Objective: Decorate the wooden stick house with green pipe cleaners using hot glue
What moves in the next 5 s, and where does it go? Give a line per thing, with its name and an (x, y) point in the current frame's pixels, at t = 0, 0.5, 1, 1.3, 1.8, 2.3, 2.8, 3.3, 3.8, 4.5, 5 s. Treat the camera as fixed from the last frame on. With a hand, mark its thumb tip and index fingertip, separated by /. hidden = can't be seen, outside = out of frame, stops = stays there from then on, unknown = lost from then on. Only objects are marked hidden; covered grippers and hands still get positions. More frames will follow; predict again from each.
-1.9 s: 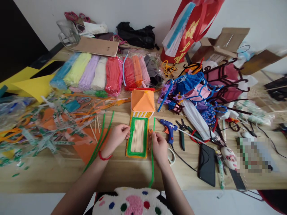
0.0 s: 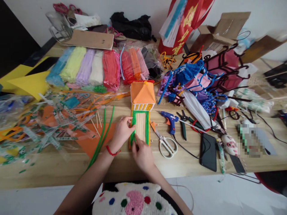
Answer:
green pipe cleaner: (132, 136) (133, 138) (133, 139) (133, 139) (132, 139) (133, 142) (133, 142) (132, 140) (132, 140) (132, 143) (133, 144)
left hand: (133, 125)/(133, 120) (134, 126)/(133, 120) (134, 126)/(133, 120) (133, 126)/(133, 120) (133, 125)/(133, 120) (134, 131)/(135, 127) (134, 130)/(135, 127) (133, 126)/(131, 121) (133, 127)/(133, 124) (132, 132)/(134, 125) (133, 135)/(134, 127)
right hand: (135, 144)/(134, 135) (137, 148)/(134, 144) (137, 147)/(133, 145) (136, 147)/(133, 147) (135, 148)/(133, 148) (135, 148)/(133, 147) (135, 149)/(133, 148) (135, 149)/(133, 149) (135, 149)/(133, 149) (136, 152)/(131, 145) (139, 149)/(133, 146)

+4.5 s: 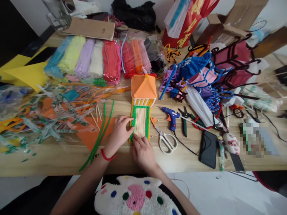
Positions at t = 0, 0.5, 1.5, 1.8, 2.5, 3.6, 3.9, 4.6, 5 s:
green pipe cleaner: (131, 137) (132, 139) hidden hidden (150, 151) (153, 157) (154, 157) (134, 114) (134, 114)
blue hot glue gun: (172, 115) (172, 115) (172, 115) (172, 115) (172, 115) (171, 114) (177, 115) (159, 134) (153, 134)
left hand: (132, 127)/(134, 120) (132, 130)/(134, 122) (132, 137)/(137, 130) (131, 136)/(137, 124) (136, 148)/(143, 143) (137, 148)/(141, 144) (137, 149)/(141, 145) (135, 133)/(133, 132) (134, 131)/(133, 132)
right hand: (135, 147)/(130, 140) (138, 144)/(133, 141) (138, 146)/(132, 141) (140, 148)/(132, 142) (146, 146)/(148, 142) (166, 117)/(174, 120) (174, 120)/(179, 120) (157, 141)/(163, 137) (153, 140)/(155, 134)

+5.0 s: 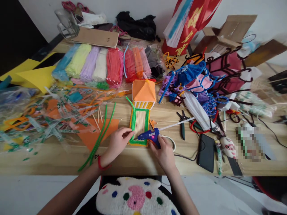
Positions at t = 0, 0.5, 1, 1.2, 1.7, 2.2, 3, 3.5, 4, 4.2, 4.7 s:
green pipe cleaner: (134, 116) (134, 116) (134, 115) (136, 115) (138, 115) (138, 115) (138, 115) (139, 115) (141, 115) (140, 115) (146, 126)
blue hot glue gun: (152, 136) (151, 135) (154, 136) (154, 135) (156, 134) (153, 133) (158, 134) (161, 133) (174, 128) (168, 126) (167, 120)
left hand: (134, 132)/(133, 133) (134, 132)/(133, 133) (134, 133)/(133, 134) (135, 133)/(134, 134) (136, 133)/(135, 135) (136, 133)/(135, 135) (137, 133)/(135, 134) (136, 134)/(135, 134) (137, 134)/(135, 136) (137, 135)/(135, 136) (139, 138)/(137, 139)
right hand: (152, 142)/(154, 136) (151, 142)/(153, 140) (154, 142)/(156, 141) (155, 142)/(156, 140) (158, 141)/(159, 142) (156, 140)/(156, 141) (161, 141)/(161, 141) (164, 141)/(162, 136) (170, 134)/(174, 136) (166, 130)/(172, 131) (164, 123)/(171, 124)

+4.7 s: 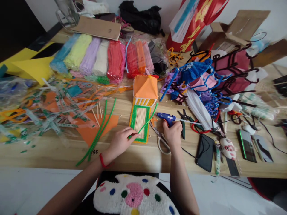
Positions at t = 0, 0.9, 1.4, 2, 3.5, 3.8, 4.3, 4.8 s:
green pipe cleaner: (146, 124) (143, 137) (144, 134) (143, 134) (144, 137) (144, 138) stops
left hand: (138, 135)/(137, 137) (130, 129)/(131, 128) (132, 132)/(133, 134) (131, 142)/(134, 137) (135, 145)/(137, 137) (139, 143)/(139, 139) (139, 137)/(140, 139) (139, 136)/(140, 139)
right hand: (165, 121)/(171, 123) (139, 140)/(138, 138) (142, 132)/(140, 133) (141, 131)/(142, 132) (145, 135)/(147, 137) (145, 135)/(147, 137) (145, 136)/(147, 138) (149, 137)/(149, 138)

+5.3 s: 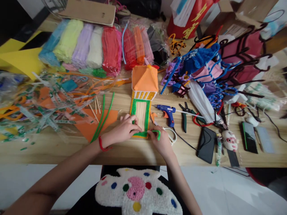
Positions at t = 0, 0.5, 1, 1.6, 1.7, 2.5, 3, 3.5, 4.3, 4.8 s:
green pipe cleaner: (146, 133) (146, 133) (146, 133) (146, 133) (146, 132) (142, 123) (142, 122) stops
left hand: (139, 131)/(142, 133) (140, 131)/(142, 133) (140, 131)/(142, 133) (139, 132)/(143, 134) (139, 132)/(143, 134) (138, 132)/(143, 134) (139, 132)/(143, 133) (134, 126)/(136, 124) (140, 114)/(140, 115) (137, 116)/(138, 118)
right hand: (150, 131)/(149, 133) (150, 131)/(149, 133) (149, 130)/(149, 132) (148, 129)/(150, 133) (148, 128)/(150, 132) (142, 124)/(143, 125) (142, 126)/(143, 125) (142, 125)/(144, 126) (154, 120)/(154, 123) (165, 114)/(171, 115)

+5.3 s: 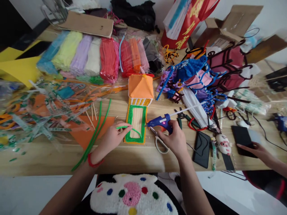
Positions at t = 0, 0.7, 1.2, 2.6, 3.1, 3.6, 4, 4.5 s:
blue hot glue gun: (162, 122) (154, 126) (153, 125) (154, 120) (154, 120) (154, 117) (155, 116) (155, 114)
left hand: (131, 129)/(132, 129) (129, 139)/(132, 136) (130, 137)/(133, 134) (130, 135)/(132, 133) (131, 134)/(133, 133) stops
right hand: (158, 130)/(167, 125) (157, 132)/(159, 126) (156, 131)/(157, 125) (158, 127)/(157, 121) (160, 126)/(158, 120) (160, 124)/(158, 117) (161, 122)/(158, 116) (161, 121)/(158, 114)

